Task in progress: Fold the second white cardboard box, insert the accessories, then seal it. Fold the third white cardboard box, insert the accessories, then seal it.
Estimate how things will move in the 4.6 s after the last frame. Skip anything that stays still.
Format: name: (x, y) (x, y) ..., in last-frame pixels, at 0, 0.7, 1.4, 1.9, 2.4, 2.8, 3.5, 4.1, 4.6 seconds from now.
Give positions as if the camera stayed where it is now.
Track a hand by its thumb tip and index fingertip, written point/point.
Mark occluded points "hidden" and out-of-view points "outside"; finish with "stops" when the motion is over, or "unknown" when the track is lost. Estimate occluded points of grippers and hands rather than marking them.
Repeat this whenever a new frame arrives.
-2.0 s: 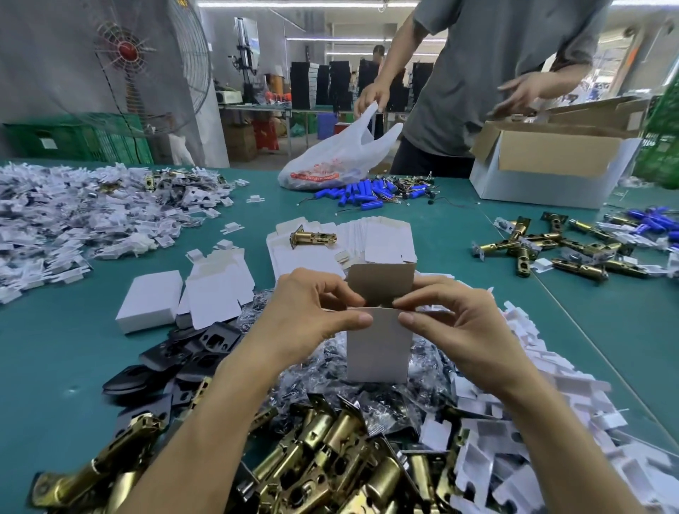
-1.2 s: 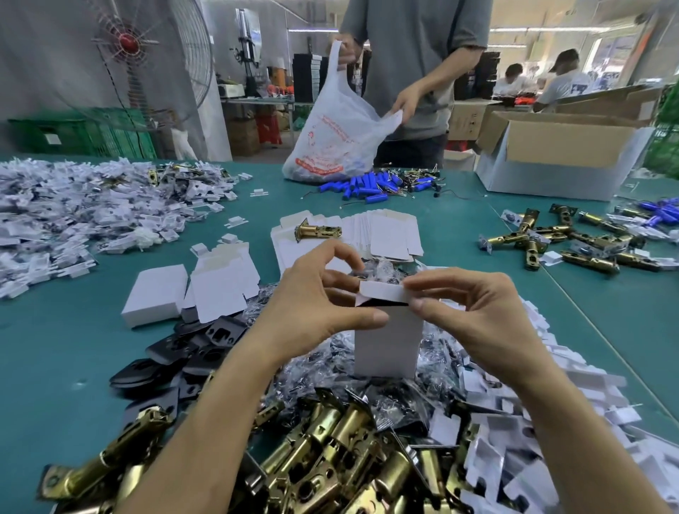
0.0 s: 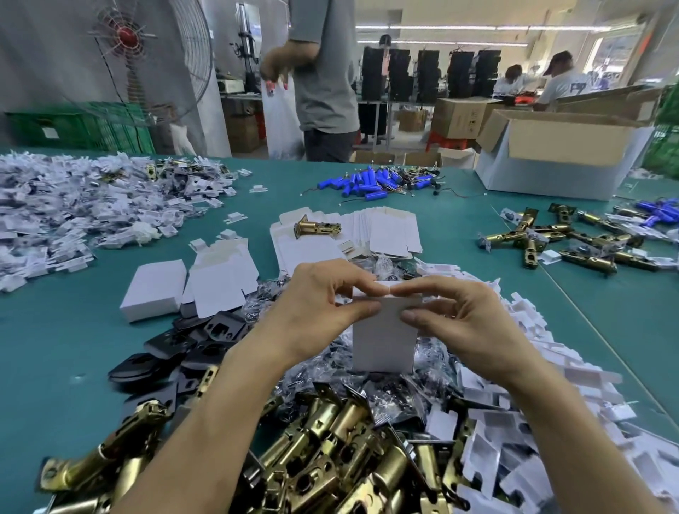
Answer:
small white cardboard box: (384, 333) (359, 259) (183, 211) (150, 269) (147, 266) (140, 270) stops
small white cardboard box: (219, 283) (219, 283) (219, 283) (219, 283) (219, 283) (220, 262) (294, 211) (414, 248) (413, 257)
left hand: (378, 307)/(388, 290) (335, 232)/(324, 241) (179, 226)/(157, 230) (151, 272)/(118, 280) (181, 287)/(136, 269) (257, 301)/(235, 268) (262, 195)/(262, 211) (381, 255)/(397, 280) (417, 273)/(393, 262)
right hand: (399, 316)/(390, 291) (398, 269)/(406, 243) (380, 284)/(377, 262) (376, 295)/(360, 285) (376, 294)/(362, 287) (378, 292)/(363, 288) (373, 293)/(364, 284) (395, 271)/(443, 224) (415, 289)/(427, 221)

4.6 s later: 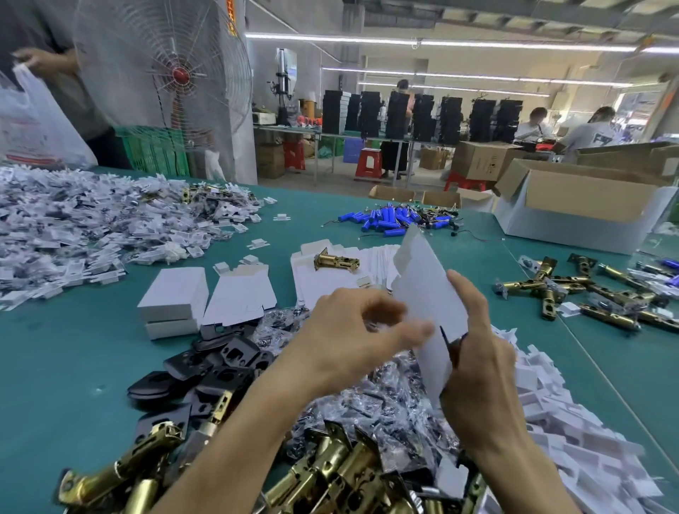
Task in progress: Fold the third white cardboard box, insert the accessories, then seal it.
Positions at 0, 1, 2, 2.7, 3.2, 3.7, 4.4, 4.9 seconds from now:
small white cardboard box: (432, 307) (337, 307) (388, 323) (383, 321) (381, 319) (382, 318) (377, 331) (371, 317)
left hand: (435, 323)/(411, 307) (370, 294)/(324, 241) (394, 354)/(386, 312) (391, 364)/(392, 256) (393, 358)/(396, 259) (411, 348)/(378, 259) (396, 375)/(370, 319) (398, 339)/(368, 293)
right hand: (431, 335)/(446, 271) (392, 358)/(365, 290) (399, 307)/(402, 269) (412, 310)/(414, 291) (406, 307)/(403, 295) (406, 317)/(411, 307) (391, 331)/(389, 312) (383, 331)/(382, 306)

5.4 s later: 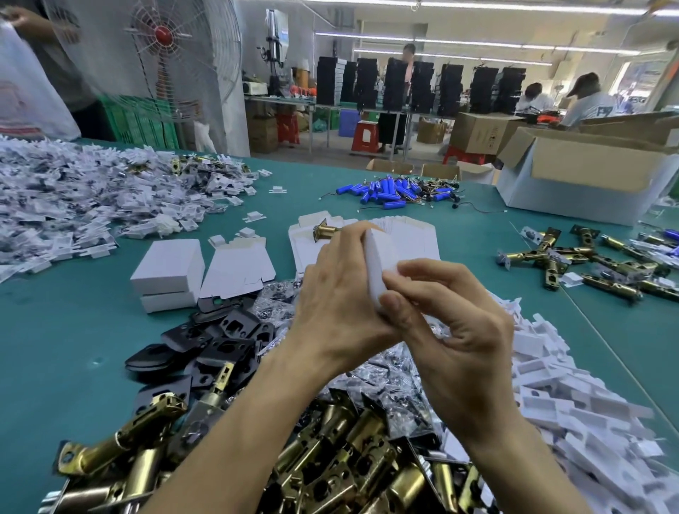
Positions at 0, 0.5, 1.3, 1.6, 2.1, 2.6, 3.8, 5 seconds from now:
small white cardboard box: (375, 273) (384, 272) (378, 305) (388, 301) (403, 273) (370, 254) (266, 193) (377, 313)
brass door latch: hidden hidden hidden hidden hidden hidden (326, 390) (472, 236)
left hand: (419, 303)/(380, 238) (432, 308)/(394, 213) (428, 246)/(399, 212) (422, 227)/(409, 221) (416, 226)/(384, 205) (336, 181)/(423, 234) (338, 207)/(255, 180) (384, 370)/(415, 311)
right hand: (388, 295)/(387, 267) (409, 283)/(412, 250) (421, 273)/(422, 226) (434, 268)/(434, 226) (449, 261)/(481, 192) (387, 307)/(400, 266) (336, 386)/(327, 378) (468, 249)/(528, 182)

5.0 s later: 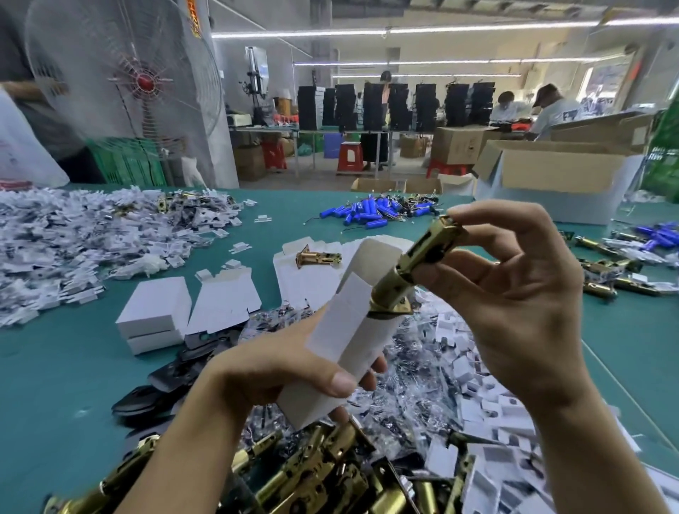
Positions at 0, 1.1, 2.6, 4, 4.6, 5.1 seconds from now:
small white cardboard box: (345, 339) (311, 267) (357, 294) (301, 266) (312, 259) (229, 230)
left hand: (349, 396)/(385, 333) (331, 295)/(334, 251) (361, 329)/(368, 295) (331, 272)/(313, 274) (332, 289)/(312, 286) (261, 248)/(230, 234)
right hand: (413, 276)/(453, 215) (478, 280)/(464, 265) (466, 256)/(477, 236) (319, 232)/(308, 212) (361, 214)/(356, 214) (242, 341)/(240, 334)

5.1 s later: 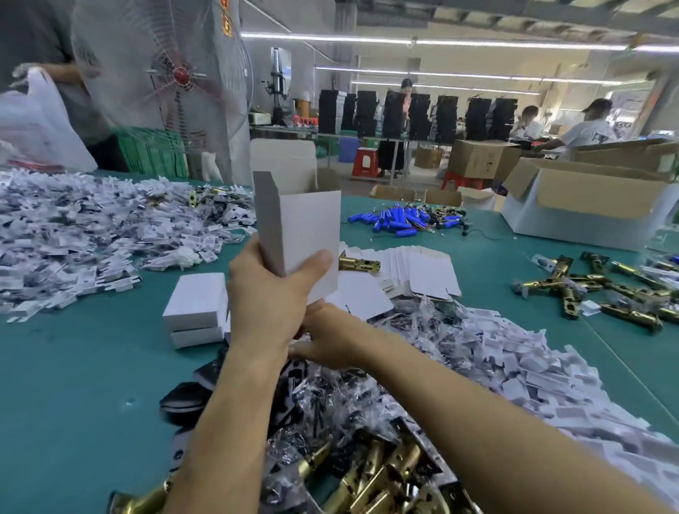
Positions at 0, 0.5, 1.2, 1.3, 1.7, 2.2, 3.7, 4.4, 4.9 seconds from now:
small white cardboard box: (300, 233) (305, 240) (390, 283) (395, 283) (412, 295) (405, 296) (402, 305) (405, 307) (419, 342)
black strike plate: hidden hidden (479, 222) (453, 226) (433, 239) (415, 254) hidden hidden hidden
left hand: (330, 254)/(301, 237) (334, 257)/(307, 240) (397, 318)/(388, 287) (403, 316)/(395, 285) (418, 325)/(411, 299) (418, 327)/(412, 295) (426, 330)/(412, 308) (417, 322)/(415, 304) (427, 341)/(424, 323)
right hand: (291, 344)/(287, 337) (291, 318)/(290, 308) (494, 235)/(497, 208) (471, 233)/(462, 209) (446, 229)/(427, 217) (422, 248)/(393, 250) (430, 259)/(418, 242) (457, 254)/(449, 250) (455, 325)/(452, 290)

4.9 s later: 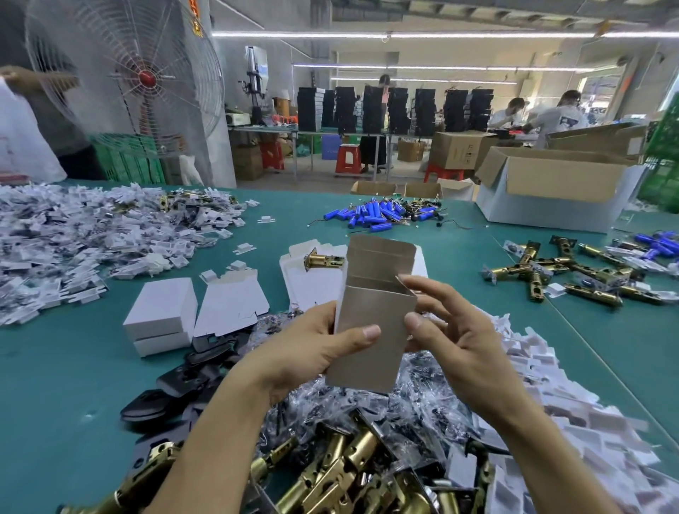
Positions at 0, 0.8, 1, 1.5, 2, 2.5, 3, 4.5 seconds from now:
small white cardboard box: (371, 334) (374, 363) (373, 366) (373, 366) (373, 365) (373, 366) (371, 366) (162, 291)
left hand: (376, 332)/(380, 314) (366, 341)/(364, 326) (364, 345)/(362, 328) (365, 344)/(343, 315) (366, 344)/(358, 310) (370, 327)/(372, 316) (369, 336)/(375, 318) (149, 289)/(130, 297)
right hand: (405, 315)/(398, 281) (401, 322)/(402, 302) (400, 309)/(393, 305) (397, 322)/(389, 318) (389, 328)/(387, 317) (392, 329)/(381, 317) (387, 347)/(374, 320) (285, 313)/(273, 320)

